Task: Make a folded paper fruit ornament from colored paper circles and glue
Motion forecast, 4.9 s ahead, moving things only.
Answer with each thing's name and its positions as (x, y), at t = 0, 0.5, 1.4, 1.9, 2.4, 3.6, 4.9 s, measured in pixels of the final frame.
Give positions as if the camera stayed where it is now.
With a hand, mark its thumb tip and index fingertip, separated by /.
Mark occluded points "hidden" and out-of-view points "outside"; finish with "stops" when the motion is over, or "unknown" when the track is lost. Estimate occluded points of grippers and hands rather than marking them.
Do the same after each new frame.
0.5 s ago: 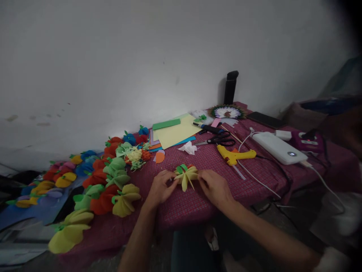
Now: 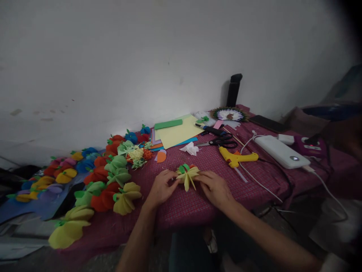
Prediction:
yellow and red paper fruit with green stem: (188, 177) (189, 177) (188, 177) (188, 177) (188, 175) (180, 182) (179, 181)
left hand: (179, 180)/(180, 180) (180, 179)/(182, 179) (175, 176)/(175, 175) (170, 176)/(173, 176) (187, 188)/(184, 189) (175, 179)/(171, 177) (168, 174)/(167, 168)
right hand: (201, 181)/(193, 180) (198, 181)/(194, 181) (197, 183)/(194, 181) (204, 189)/(202, 185) (202, 172)/(198, 168) (199, 178)/(194, 175) (192, 180)/(186, 183)

